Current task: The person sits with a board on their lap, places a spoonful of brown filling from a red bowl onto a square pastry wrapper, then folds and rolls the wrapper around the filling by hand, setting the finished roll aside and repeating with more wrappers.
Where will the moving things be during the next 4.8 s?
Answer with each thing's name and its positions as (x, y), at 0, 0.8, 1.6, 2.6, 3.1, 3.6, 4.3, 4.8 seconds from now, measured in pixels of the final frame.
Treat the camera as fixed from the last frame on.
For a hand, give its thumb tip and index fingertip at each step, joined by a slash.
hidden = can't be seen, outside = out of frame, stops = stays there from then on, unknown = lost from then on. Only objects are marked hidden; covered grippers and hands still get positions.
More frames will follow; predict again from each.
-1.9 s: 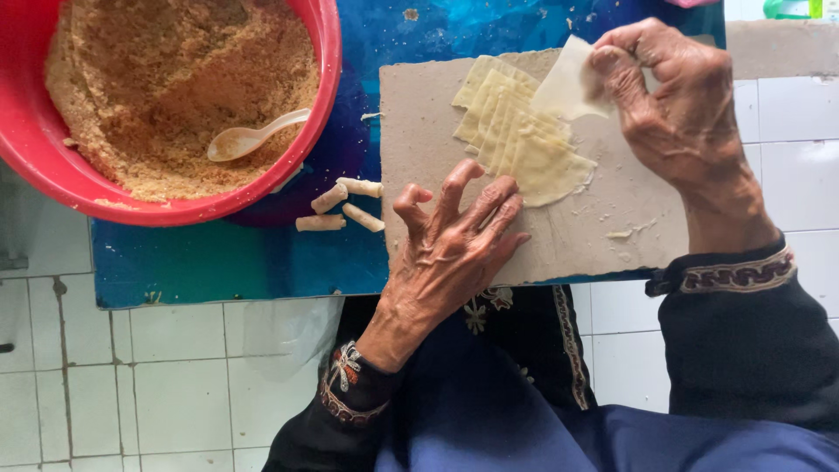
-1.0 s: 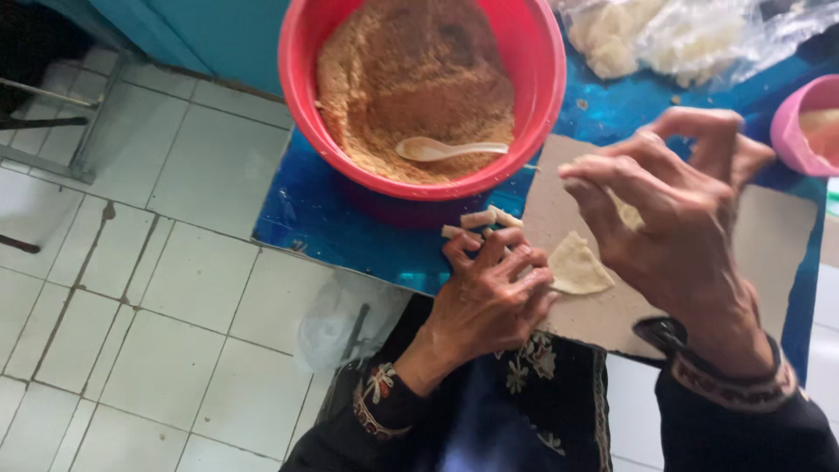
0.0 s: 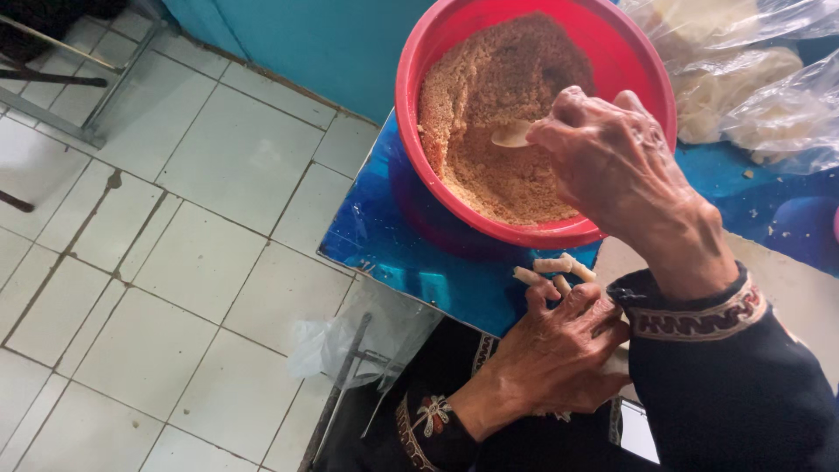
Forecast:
white plastic spoon: (522, 134) (507, 148) (696, 316) (639, 340) (670, 318) (515, 199) stops
pale yellow pastry wrapper: (644, 333) (644, 333) (644, 333) (631, 333) (626, 328) stops
left hand: (628, 372)/(618, 326) (612, 372)/(612, 333) (599, 366)/(599, 339) (589, 344)/(594, 322) (578, 347)/(590, 310) (522, 335)/(526, 294) (572, 325)/(573, 319) (593, 334)/(592, 327)
right hand: (547, 158)/(533, 141) (528, 139)/(515, 133) (739, 336)/(727, 315) (681, 370)/(684, 360) (717, 359)/(732, 340) (532, 258)/(561, 207) (649, 388)/(667, 367) (638, 350)/(658, 345)

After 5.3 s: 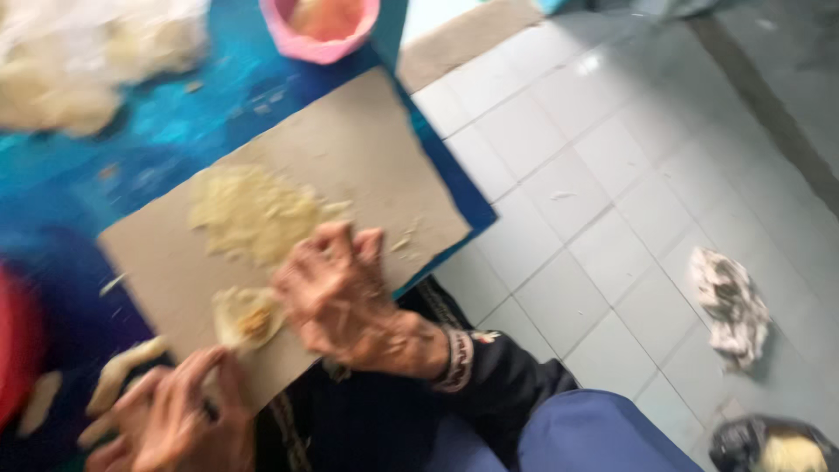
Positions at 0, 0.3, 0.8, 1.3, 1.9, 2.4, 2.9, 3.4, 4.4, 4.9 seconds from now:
pale yellow pastry wrapper: (249, 319) (239, 324) (232, 330) (228, 329) (227, 330) (227, 327) (247, 310) (256, 303) (255, 296) (249, 292)
left hand: (227, 349)/(217, 350) (223, 339)/(210, 335) (228, 325)/(213, 322) (223, 327)/(205, 324) (235, 325)/(217, 321) (251, 312)/(231, 309) (255, 334)/(232, 326) (272, 320)/(232, 307) (269, 330)/(263, 326) (264, 316)/(250, 310)
right hand: (294, 309)/(285, 291) (283, 319)/(270, 292) (253, 340)/(219, 314) (249, 343)/(213, 321) (252, 353)/(218, 324) (255, 360)/(218, 324) (280, 313)/(254, 295) (303, 297)/(258, 285) (293, 306)/(267, 305) (283, 305)/(264, 298)

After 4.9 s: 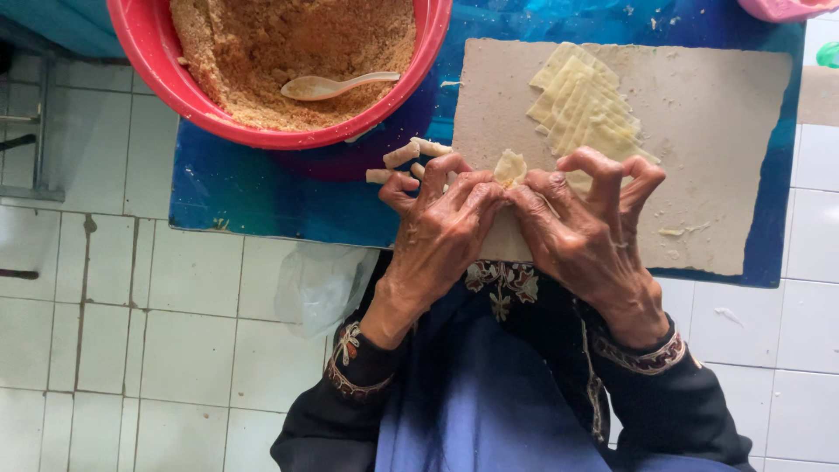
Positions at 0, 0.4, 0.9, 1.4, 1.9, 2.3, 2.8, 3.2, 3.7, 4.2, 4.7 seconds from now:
pale yellow pastry wrapper: (509, 176) (508, 172) (503, 171) (507, 168) (506, 168) (511, 165) (509, 161) (515, 151) (519, 142) (451, 144) (458, 129)
pale yellow pastry wrapper: (613, 139) (613, 139) (613, 139) (613, 139) (613, 139) (613, 139) (613, 139) (613, 139) (613, 139) (613, 139) (596, 149)
left hand: (502, 203)/(497, 190) (490, 199)/(494, 185) (494, 189)/(493, 177) (498, 188)/(495, 177) (498, 192)/(502, 175) (493, 184)/(502, 167) (488, 183)/(501, 159) (485, 194)/(505, 150) (505, 171)/(503, 130) (436, 158)/(446, 115) (544, 193)/(555, 167)
right hand: (518, 207)/(514, 189) (522, 202)/(505, 184) (513, 188)/(514, 176) (516, 188)/(514, 176) (515, 183)/(519, 165) (519, 176)/(520, 169) (521, 169)/(521, 165) (516, 164)/(524, 163) (595, 206)/(599, 183) (601, 197)/(606, 189) (606, 168)/(618, 164)

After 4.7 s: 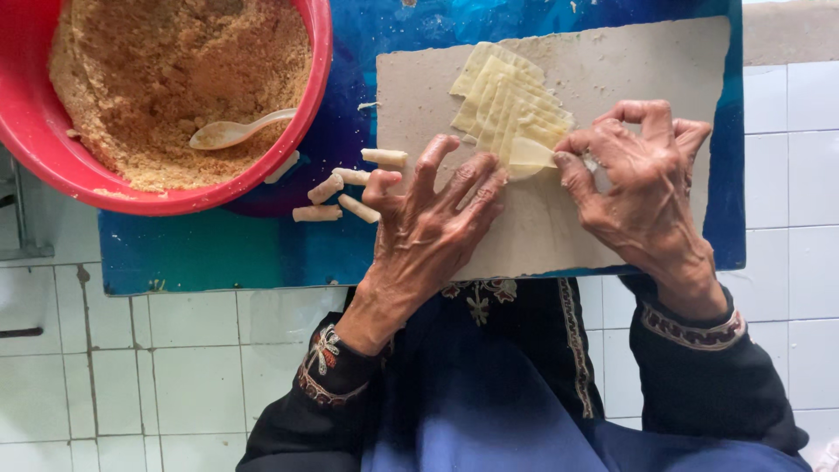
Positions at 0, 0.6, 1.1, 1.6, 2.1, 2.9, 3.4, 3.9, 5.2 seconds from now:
white plastic spoon: (239, 131) (239, 131) (239, 131) (239, 131) (240, 121) (268, 84) (215, 60) (204, 66) (469, 228)
pale yellow pastry wrapper: (535, 147) (572, 85) (490, 141) (449, 219) (426, 253) (426, 253) (426, 253) (426, 253) (454, 226)
left hand: (491, 198)/(497, 171) (499, 206)/(495, 175) (452, 222)/(445, 156) (428, 240)/(433, 230) (434, 238)/(436, 218) (448, 243)/(447, 222) (450, 245)/(450, 216) (449, 246)/(447, 220) (436, 253)/(422, 224)
right hand: (553, 162)/(566, 155) (618, 65)/(616, 68) (516, 158)/(533, 152) (467, 240)/(467, 223) (287, 117)/(296, 105) (307, 58)/(293, 43) (237, 37)/(245, 34) (239, 37)/(238, 29) (527, 227)/(521, 229)

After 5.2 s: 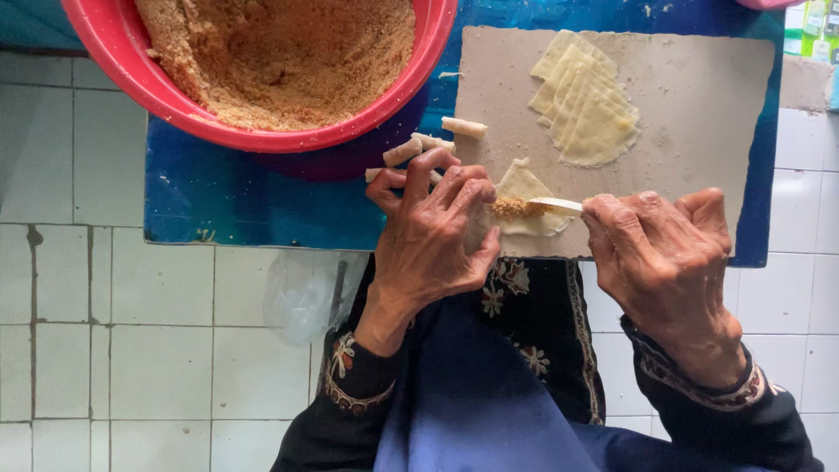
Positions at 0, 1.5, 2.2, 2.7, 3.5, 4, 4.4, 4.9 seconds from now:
white plastic spoon: (548, 205) (532, 218) (363, 39) stops
left hand: (492, 231)/(487, 200) (473, 234)/(474, 199) (477, 228)/(474, 201) (474, 225)/(475, 214) (492, 217)/(500, 209) (487, 234)/(506, 222) (482, 224)/(504, 210) (496, 222)/(515, 203)
right hand: (592, 211)/(594, 211) (581, 225)/(557, 211) (586, 171)/(595, 158) (560, 228)/(568, 216) (539, 228)/(539, 206) (539, 230)/(526, 215) (527, 228)/(524, 197) (534, 222)/(521, 199)

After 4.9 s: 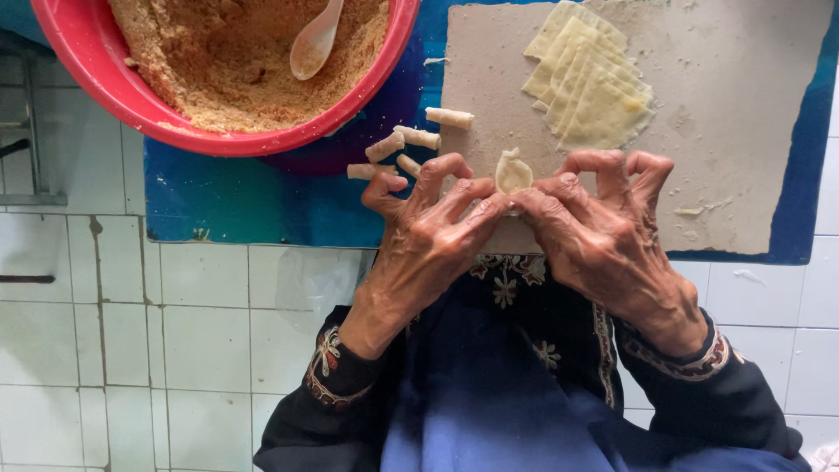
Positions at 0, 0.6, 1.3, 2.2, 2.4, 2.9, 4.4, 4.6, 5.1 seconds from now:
pale yellow pastry wrapper: (514, 180) (512, 175) (510, 173) (509, 167) (509, 162) (512, 156) (409, 107) stops
left hand: (490, 216)/(508, 195) (496, 200)/(504, 192) (505, 202)/(504, 187) (496, 192)/(502, 177) (497, 189)/(503, 161) (476, 201)/(501, 164) (370, 176)/(345, 137) (373, 168)/(350, 137) (379, 163)/(357, 146)
right hand: (533, 215)/(516, 191) (528, 202)/(527, 185) (522, 197)/(524, 183) (521, 187)/(519, 177) (530, 177)/(522, 170) (521, 175)/(523, 167) (435, 127)/(414, 69) (551, 144)/(547, 113) (602, 147)/(613, 146)

